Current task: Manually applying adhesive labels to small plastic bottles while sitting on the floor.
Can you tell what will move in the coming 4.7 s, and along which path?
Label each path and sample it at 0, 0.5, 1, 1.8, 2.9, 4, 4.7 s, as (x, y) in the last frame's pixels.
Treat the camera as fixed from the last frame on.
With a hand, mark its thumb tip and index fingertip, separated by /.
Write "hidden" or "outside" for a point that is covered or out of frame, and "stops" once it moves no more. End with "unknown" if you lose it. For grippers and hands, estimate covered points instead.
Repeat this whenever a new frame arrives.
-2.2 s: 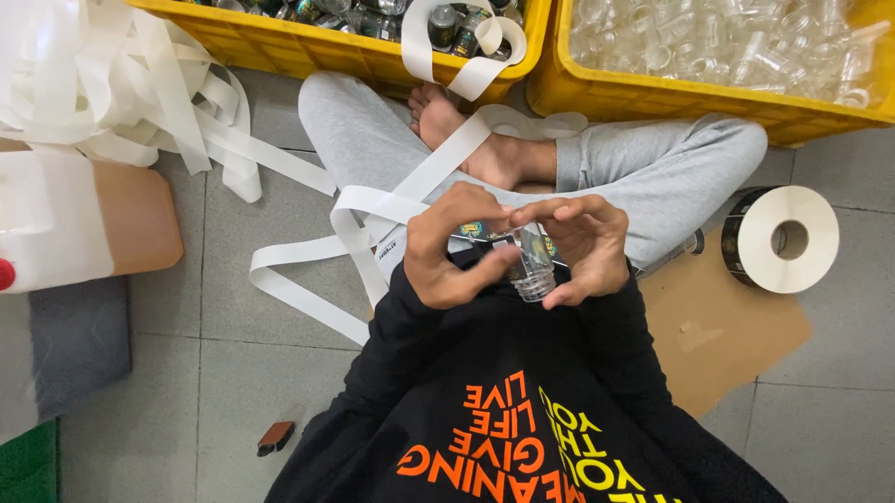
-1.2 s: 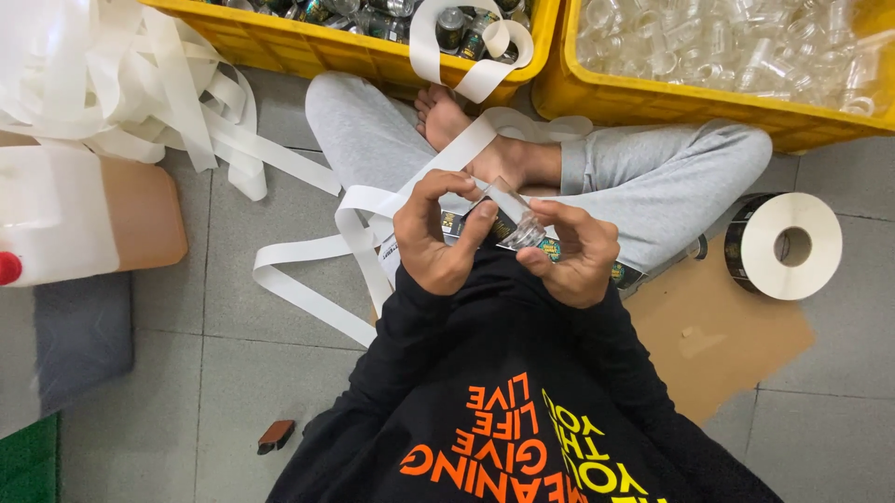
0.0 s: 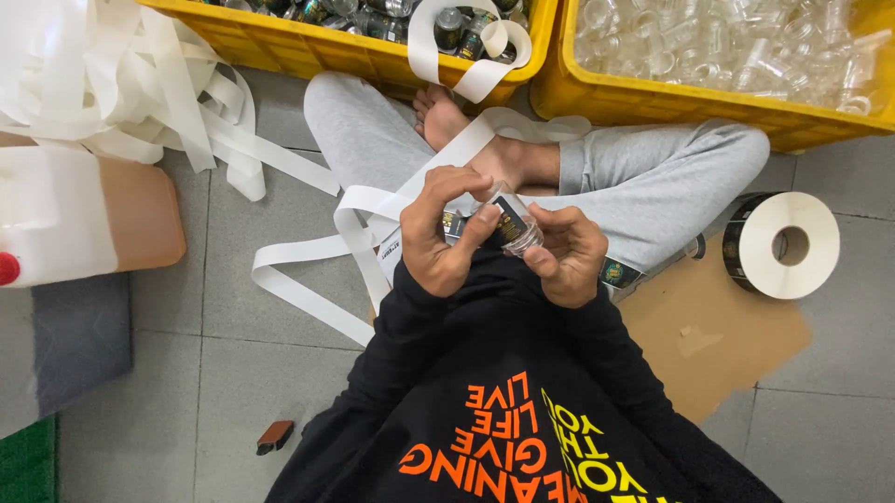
left hand: (498, 207)/(491, 178) (509, 219)/(505, 187) (517, 236)/(504, 191) (499, 213)/(508, 190) (513, 228)/(505, 190) (504, 223)/(509, 192) (530, 249)/(512, 182)
right hand: (520, 252)/(528, 210) (520, 250)/(530, 212) (529, 247)/(533, 209) (537, 242)/(529, 211) (543, 241)/(548, 194) (540, 243)/(540, 192) (547, 232)/(541, 184)

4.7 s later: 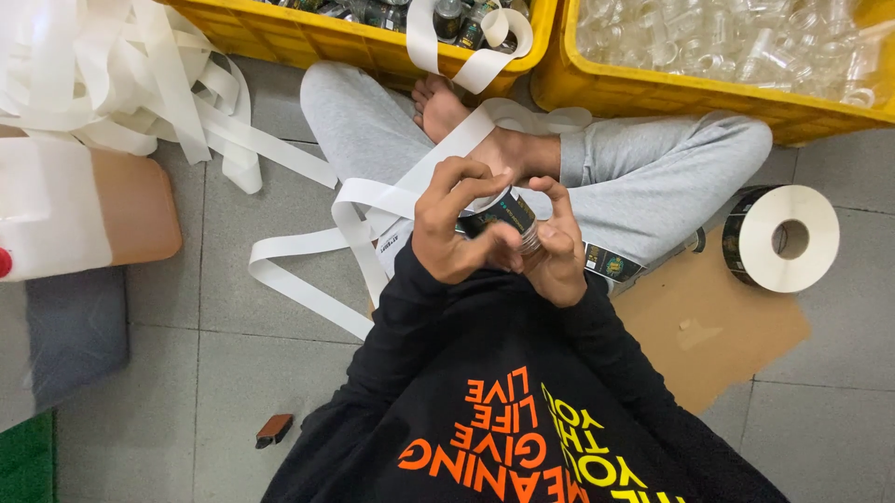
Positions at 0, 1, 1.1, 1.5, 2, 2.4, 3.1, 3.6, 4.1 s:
small clear plastic bottle: (513, 221) (504, 216) (497, 211) (497, 217) (498, 222) (509, 221) (504, 219) (516, 217) (505, 217)
left hand: (529, 245)/(512, 177) (515, 224)/(501, 179) (513, 221)/(494, 172) (517, 218)/(503, 182) (512, 223)/(503, 190) (510, 234)/(505, 195) (532, 246)/(498, 201) (526, 251)/(507, 195) (539, 239)/(499, 199)
right hand: (546, 228)/(541, 180) (538, 220)/(521, 181) (548, 228)/(529, 182) (510, 239)/(523, 203) (517, 242)/(521, 211) (536, 237)/(530, 214) (527, 239)/(526, 217) (554, 233)/(544, 216) (525, 249)/(530, 220)

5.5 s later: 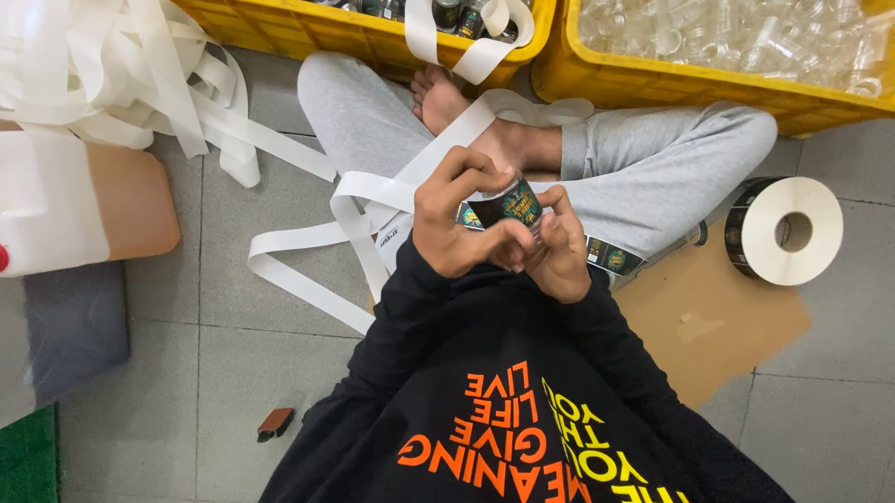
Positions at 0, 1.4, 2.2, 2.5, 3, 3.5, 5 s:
small clear plastic bottle: (513, 208) (522, 210) (521, 205) (522, 206) (522, 207) (523, 207) (526, 189)
left hand: (538, 234)/(511, 186) (531, 218)/(516, 184) (507, 190)/(520, 177) (542, 226)/(522, 180) (513, 194)/(521, 181) (525, 208)/(513, 191) (523, 211)/(492, 194)
right hand: (556, 217)/(537, 201) (559, 206)/(535, 204) (560, 196)/(528, 240) (556, 203)/(531, 235) (551, 206)/(545, 248) (559, 198)/(511, 218) (529, 201)/(530, 200)

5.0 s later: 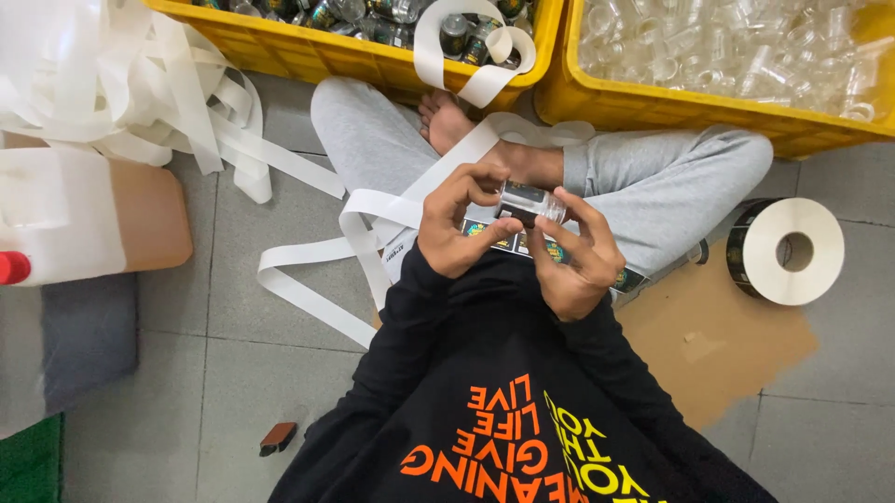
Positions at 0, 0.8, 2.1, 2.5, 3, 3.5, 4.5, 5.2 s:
small clear plastic bottle: (529, 205) (430, 128) hidden hidden hidden hidden hidden hidden
black printed label: (522, 207) (429, 134) hidden hidden hidden hidden hidden hidden
long backing strip with labels: (406, 211) (406, 211) (469, 227) (471, 217) (480, 221) (499, 226) (501, 232) (494, 238)
black printed label: (492, 236) (492, 236) (479, 229) (491, 219) (514, 229) (539, 248) (542, 245) (524, 238)
left hand: (526, 226)/(495, 209) (407, 122)/(422, 134) (471, 255)/(485, 212) (456, 233)/(468, 189) (474, 237)/(481, 183) (505, 242)/(503, 194) (514, 246)/(515, 204) (511, 250)/(514, 212)
right hand: (532, 216)/(533, 216) (515, 221)/(554, 172) (525, 243)/(522, 221) (543, 234)/(542, 208) (527, 216)/(543, 207) (496, 252)/(519, 230) (523, 243)/(521, 241) (517, 253)/(520, 248)

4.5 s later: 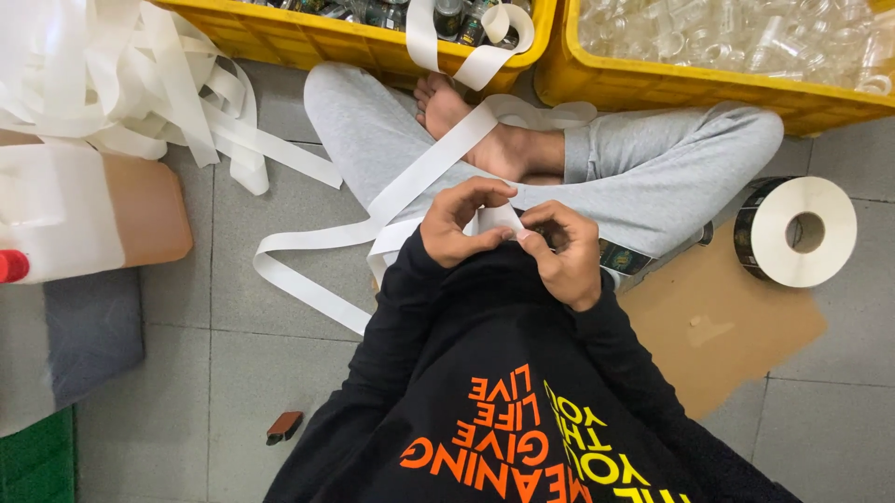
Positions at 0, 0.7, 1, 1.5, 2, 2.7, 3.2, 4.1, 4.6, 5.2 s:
long backing strip with labels: (496, 219) (491, 225) (489, 228) (487, 227) (484, 223) (477, 229) (478, 225) (502, 158) stops
black printed label: (538, 232) (520, 225) (519, 227) (517, 228) (528, 218) (552, 208) (541, 195) (537, 239) (525, 246) (520, 259)
left hand: (513, 234)/(513, 190) (510, 238)/(513, 199) (508, 242)/(511, 202) (502, 242)/(506, 203) (479, 234)/(482, 196) (433, 238)/(444, 201) (444, 217)/(434, 173) (509, 243)/(486, 186) (535, 272)/(539, 222) (522, 286)/(535, 234)
right hand: (523, 230)/(521, 228) (517, 241)/(520, 236) (520, 243)/(521, 241) (522, 236)/(523, 238) (546, 221)/(545, 223) (585, 210)/(587, 211) (570, 227)/(578, 222) (568, 211)/(572, 222) (553, 225)/(559, 228) (572, 213)/(591, 156)

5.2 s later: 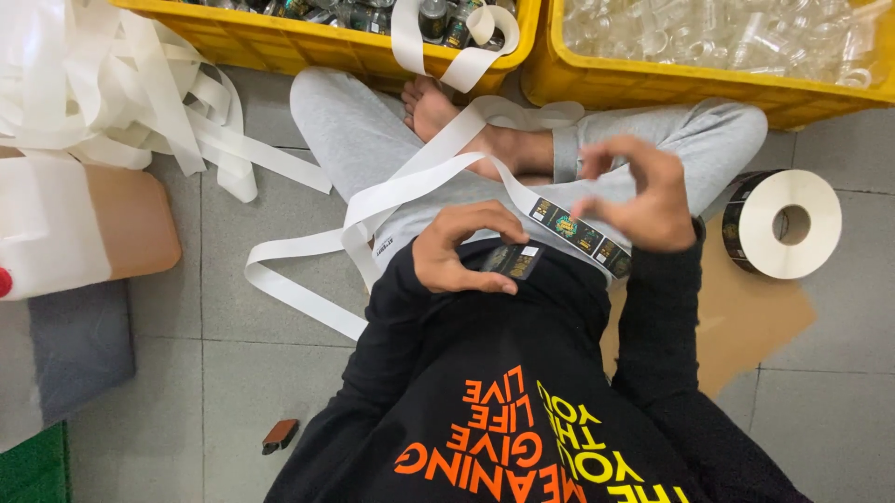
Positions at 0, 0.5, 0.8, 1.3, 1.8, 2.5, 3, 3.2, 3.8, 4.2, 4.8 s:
black printed label: (512, 261) (490, 258) (477, 252) (477, 226) (496, 205) (489, 218) (494, 239) (498, 239) (506, 237) stops
small clear plastic bottle: hidden (580, 1) (585, 11) (600, 40) (549, 154) (536, 210) (538, 215) (541, 220) (551, 235) stops
left hand: (515, 289)/(527, 236) (489, 291)/(498, 239) (479, 284)/(486, 231) (479, 261)/(476, 208) (516, 233)/(497, 179) (505, 246)/(489, 206) (505, 266)/(495, 229) (505, 266)/(498, 231) (519, 259)/(523, 237) stops
right hand: (564, 213)/(581, 156) (569, 9)/outside (566, 15)/(575, 1) (594, 63)/(616, 18) (510, 186)/(583, 119) (527, 266)/(567, 170) (525, 275)/(560, 150) (527, 279)/(550, 170) (547, 294)/(553, 185) stops

